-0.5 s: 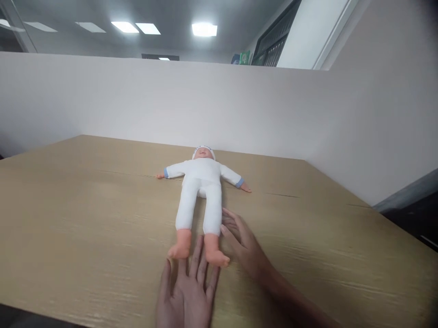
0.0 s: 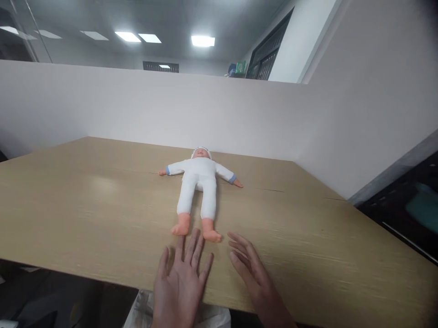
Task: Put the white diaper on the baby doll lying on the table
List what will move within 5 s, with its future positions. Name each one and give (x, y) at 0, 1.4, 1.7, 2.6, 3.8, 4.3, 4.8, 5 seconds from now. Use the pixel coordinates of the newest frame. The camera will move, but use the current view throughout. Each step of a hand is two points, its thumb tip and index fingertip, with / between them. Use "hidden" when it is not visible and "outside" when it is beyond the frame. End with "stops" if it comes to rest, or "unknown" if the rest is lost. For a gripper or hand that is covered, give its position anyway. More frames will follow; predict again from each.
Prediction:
white diaper with orange print: (195, 319) outside outside (198, 268) (200, 229) (194, 267) (195, 272) (197, 272)
left hand: (168, 245)/(184, 232) outside/(141, 310) outside (187, 233)/(169, 222) (198, 189)/(201, 187) (185, 199)/(205, 195) (183, 227)/(200, 235) (188, 227)/(202, 236)
right hand: (234, 253)/(229, 237) outside outside (236, 256)/(255, 268) (188, 244)/(185, 213) (176, 287)/(167, 264) (183, 289)/(169, 269) (183, 295)/(172, 269)

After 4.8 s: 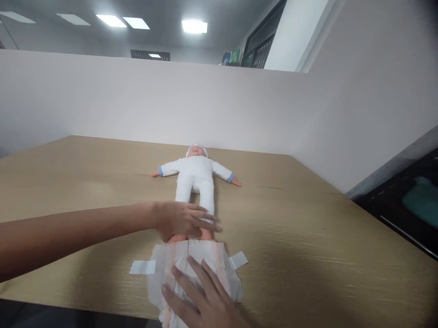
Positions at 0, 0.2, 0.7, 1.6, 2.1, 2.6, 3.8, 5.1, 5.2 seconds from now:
baby doll in white outfit: (196, 178) (196, 178) (197, 174) (203, 162) (203, 156) (205, 161) (196, 174) stops
white diaper with orange print: (193, 290) (195, 289) (198, 272) (189, 236) (189, 226) (189, 217) (197, 204) stops
left hand: (179, 236)/(198, 245) (184, 235)/(200, 244) (199, 207)/(211, 202) (203, 168)/(222, 152) (202, 156)/(220, 148) (204, 164)/(221, 150) (176, 224)/(188, 216) (168, 238)/(176, 218) (168, 245)/(176, 223)
right hand: (180, 311)/(165, 289) (181, 319)/(167, 288) (183, 297)/(179, 245) (172, 222)/(180, 197) unknown

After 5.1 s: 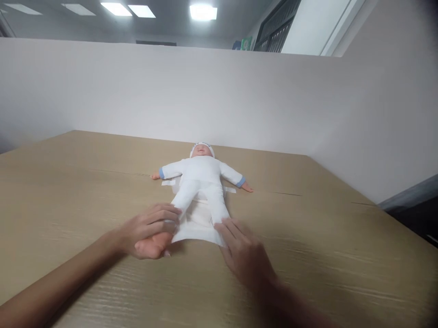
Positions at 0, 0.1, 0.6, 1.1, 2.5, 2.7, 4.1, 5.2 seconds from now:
baby doll in white outfit: (201, 178) (200, 180) (198, 190) stops
white diaper with orange print: (198, 217) (201, 218) (199, 205) (197, 204) (203, 203) (202, 201) (202, 207) (201, 208)
left hand: (169, 255)/(178, 233) (169, 266)/(178, 240) (156, 316)/(170, 285) (159, 304)/(179, 286) unknown
right hand: (228, 236)/(215, 229) (231, 233)/(219, 229) (221, 190)/(220, 194) (220, 185)/(222, 192) (217, 184)/(216, 187) (217, 181)/(214, 189) (221, 179)/(221, 188) (230, 207)/(237, 207)

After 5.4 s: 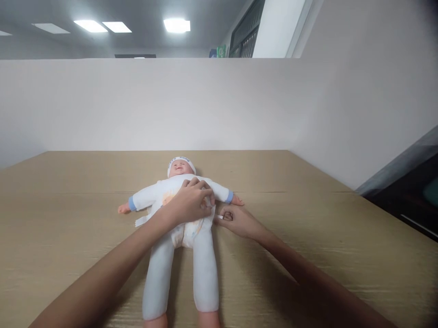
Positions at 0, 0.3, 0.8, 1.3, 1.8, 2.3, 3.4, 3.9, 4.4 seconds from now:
left hand: (209, 208)/(212, 205) (211, 210)/(208, 210) (209, 224)/(207, 212) (197, 216)/(211, 185) (198, 187)/(208, 180) (189, 198)/(203, 181) (149, 216)/(144, 218) (149, 208)/(149, 203) (147, 207)/(146, 202)

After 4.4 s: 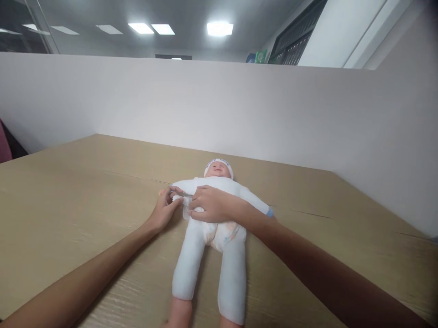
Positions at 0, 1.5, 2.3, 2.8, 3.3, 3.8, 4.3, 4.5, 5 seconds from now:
baby doll in white outfit: (216, 208) (216, 208) (216, 208) (216, 208) (216, 203) (211, 200) stops
left hand: (183, 198)/(181, 193) (204, 196)/(201, 196) (206, 197)/(196, 196) (208, 198)/(200, 197) (194, 253)/(196, 252) (206, 249)/(198, 248) (199, 248)/(201, 244) (199, 246)/(197, 237) (204, 238)/(195, 226)

